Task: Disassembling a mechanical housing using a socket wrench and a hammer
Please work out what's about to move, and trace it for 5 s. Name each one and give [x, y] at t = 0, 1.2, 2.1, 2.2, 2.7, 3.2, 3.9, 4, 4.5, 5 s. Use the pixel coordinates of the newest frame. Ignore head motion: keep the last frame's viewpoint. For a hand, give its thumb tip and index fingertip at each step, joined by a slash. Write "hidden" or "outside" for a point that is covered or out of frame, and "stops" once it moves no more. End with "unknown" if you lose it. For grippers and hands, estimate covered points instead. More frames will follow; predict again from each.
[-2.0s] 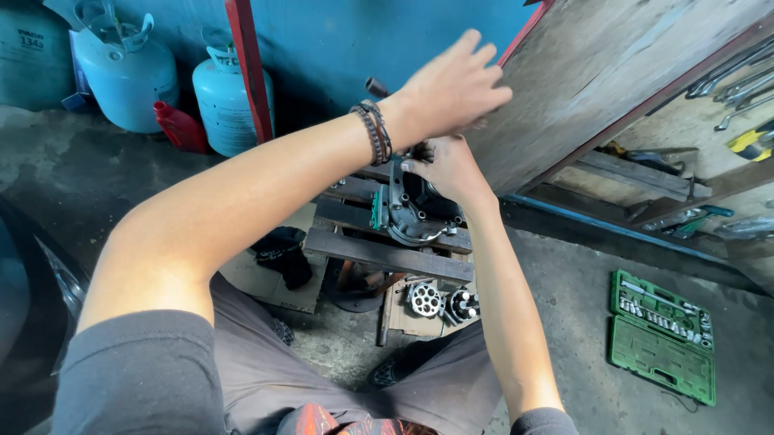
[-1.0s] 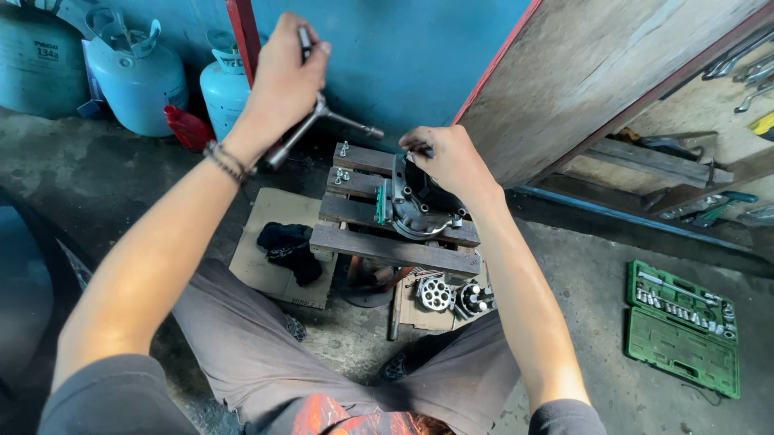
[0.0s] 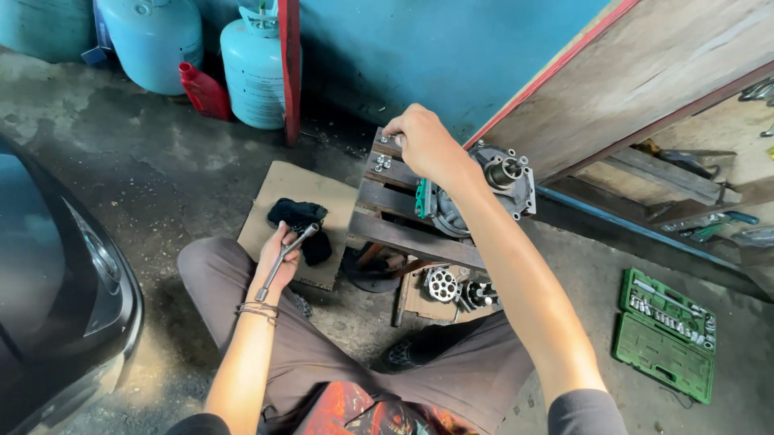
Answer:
Y-shaped socket wrench: [284, 251] [330, 187] [425, 133] [438, 127] [384, 162] [360, 194] [374, 210] [389, 216] [412, 215] [404, 247]
small silver bolt: [386, 139] [401, 127] [414, 142] stops
left hand: [281, 222]/[282, 233] [318, 153]/[327, 161] [411, 61]/[410, 68] [425, 53]/[424, 58] [353, 99]/[355, 100] [324, 139]/[328, 140] [366, 151]/[373, 150] [401, 158]/[410, 152] [442, 171]/[448, 145] [439, 198]/[441, 184]
right hand: [399, 137]/[385, 136] [402, 132]/[405, 116] [454, 188]/[470, 152] [474, 188]/[501, 152] [441, 200]/[541, 202] [435, 188]/[528, 202] [456, 193]/[541, 184] [456, 193]/[529, 185] [457, 202]/[529, 185] [470, 228]/[522, 167]

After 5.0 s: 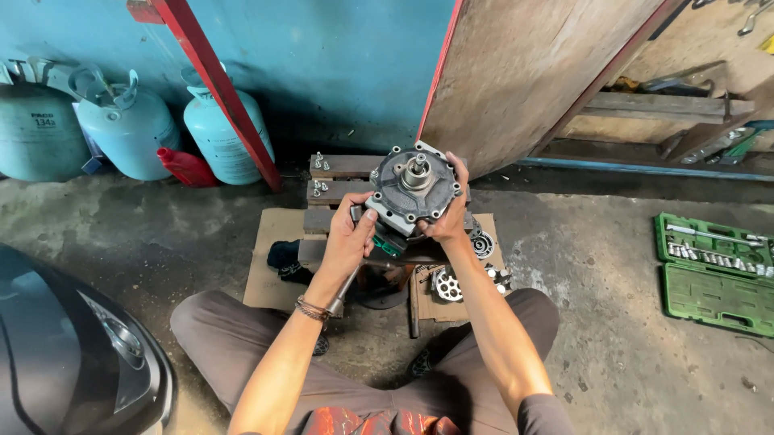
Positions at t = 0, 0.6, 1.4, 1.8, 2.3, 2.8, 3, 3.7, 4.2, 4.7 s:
Y-shaped socket wrench: [352, 268] [349, 265] [364, 149] [372, 146] [372, 145] [385, 141] [386, 140] [379, 152] [385, 153] [393, 150]
metal compressor housing: [414, 191] [412, 188] [404, 205] stops
left hand: [372, 211]/[373, 196] [359, 204]/[363, 198] [338, 80]/[338, 91] [344, 90]/[335, 89] [351, 100]/[337, 95] [379, 92]/[372, 85] [386, 97]/[383, 68] [394, 157]/[352, 145] [396, 166]/[353, 148] [400, 150]/[351, 144]
right hand: [410, 231]/[447, 155] [424, 224]/[455, 144] [366, 179]/[360, 161] [370, 177]/[373, 182] [373, 180]/[369, 176] [375, 180]/[371, 174] [375, 179]/[371, 172] [373, 189]/[375, 188] [379, 205]/[424, 147] [377, 212]/[412, 160]

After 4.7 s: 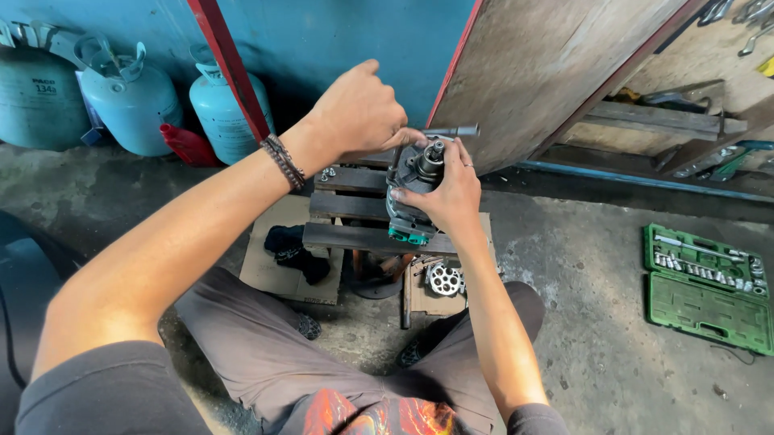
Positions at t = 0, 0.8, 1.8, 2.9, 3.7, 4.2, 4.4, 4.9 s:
Y-shaped socket wrench: [417, 134] [423, 125] [410, 141] [420, 147] [415, 131] [418, 125] [417, 153] [422, 143]
left hand: [425, 134]/[376, 125] [406, 134]/[392, 159] [410, 124]/[390, 161] [424, 112]/[400, 123] [384, 179]/[390, 148] [467, 204]/[460, 174] [489, 169]/[479, 147] [441, 73]/[403, 71]
right hand: [395, 195]/[433, 146] [411, 168]/[422, 143] [407, 170]/[409, 159] [395, 175]/[394, 168] [395, 169]/[400, 181] [406, 171]/[411, 197] [395, 177]/[409, 190] [399, 172]/[398, 169]

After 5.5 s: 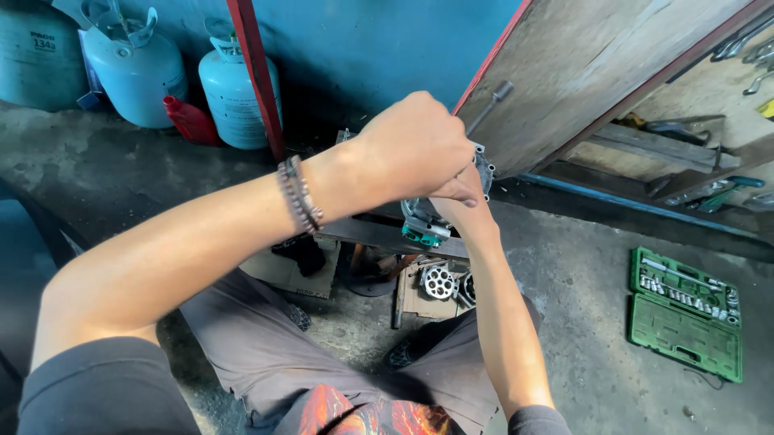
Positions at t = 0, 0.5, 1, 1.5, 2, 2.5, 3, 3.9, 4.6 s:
Y-shaped socket wrench: [460, 139] [453, 121] [431, 142] [450, 141] [456, 139] [431, 140] [442, 145] [454, 149] [441, 145]
left hand: [463, 181]/[431, 165] [517, 216]/[485, 175] [515, 106]/[495, 82] [452, 70]/[397, 84] [475, 208]/[441, 187] [530, 149]/[511, 135] [504, 107]/[484, 97] [462, 89]/[402, 96] [441, 191]/[400, 184]
right hand: [429, 171]/[435, 183] [428, 170]/[437, 172] [413, 172]/[421, 172] [421, 169]/[419, 167] [419, 182]/[426, 174] [420, 177]/[425, 167] [418, 181]/[415, 176] [425, 168]/[422, 166] [422, 184]/[423, 172]

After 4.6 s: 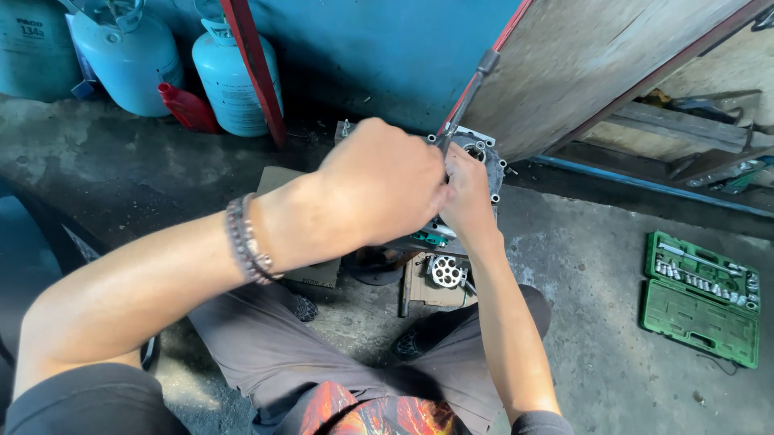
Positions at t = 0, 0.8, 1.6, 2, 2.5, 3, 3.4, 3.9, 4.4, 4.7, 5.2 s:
Y-shaped socket wrench: [447, 135] [442, 136] [460, 113] [433, 136] [436, 137] [455, 132] [424, 139] [433, 142] [435, 139] [443, 155] [448, 121]
left hand: [448, 187]/[403, 178] [492, 63]/[460, 51] [505, 223]/[479, 172] [526, 117]/[509, 77] [426, 52]/[388, 68] [486, 216]/[442, 184] [523, 161]/[512, 140] [513, 105]/[496, 91] [430, 65]/[375, 80] [441, 183]/[399, 170] [518, 219]/[489, 184]
right hand: [427, 177]/[428, 164] [419, 166]/[418, 162] [423, 178]/[426, 170] [412, 166]/[412, 162] [417, 165]/[411, 162] [418, 186]/[422, 162] [417, 173]/[421, 158] [418, 169]/[421, 168] [423, 167]/[421, 163] [422, 176]/[419, 164] [419, 179]/[432, 191]

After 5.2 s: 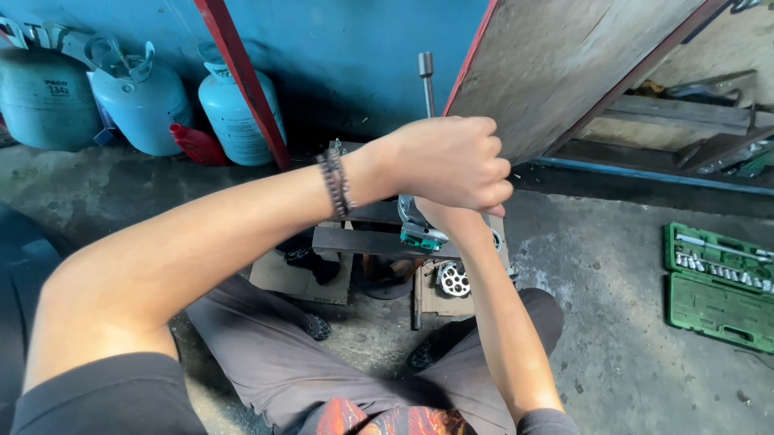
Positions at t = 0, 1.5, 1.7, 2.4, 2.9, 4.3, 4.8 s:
Y-shaped socket wrench: [432, 127] [419, 138] [432, 136] [430, 136] [441, 124] [438, 144] [431, 140]
left hand: [505, 211]/[474, 181] [414, 181]/[394, 169] [456, 187]/[434, 159] [426, 67]/[383, 69] [485, 194]/[447, 177] [467, 208]/[476, 174] [454, 58]/[434, 55]
right hand: [413, 184]/[426, 194] [417, 160]/[421, 181] [406, 169]/[416, 173] [410, 166]/[406, 164] [412, 179]/[411, 168] [402, 168]/[407, 164] [410, 169]/[405, 169]

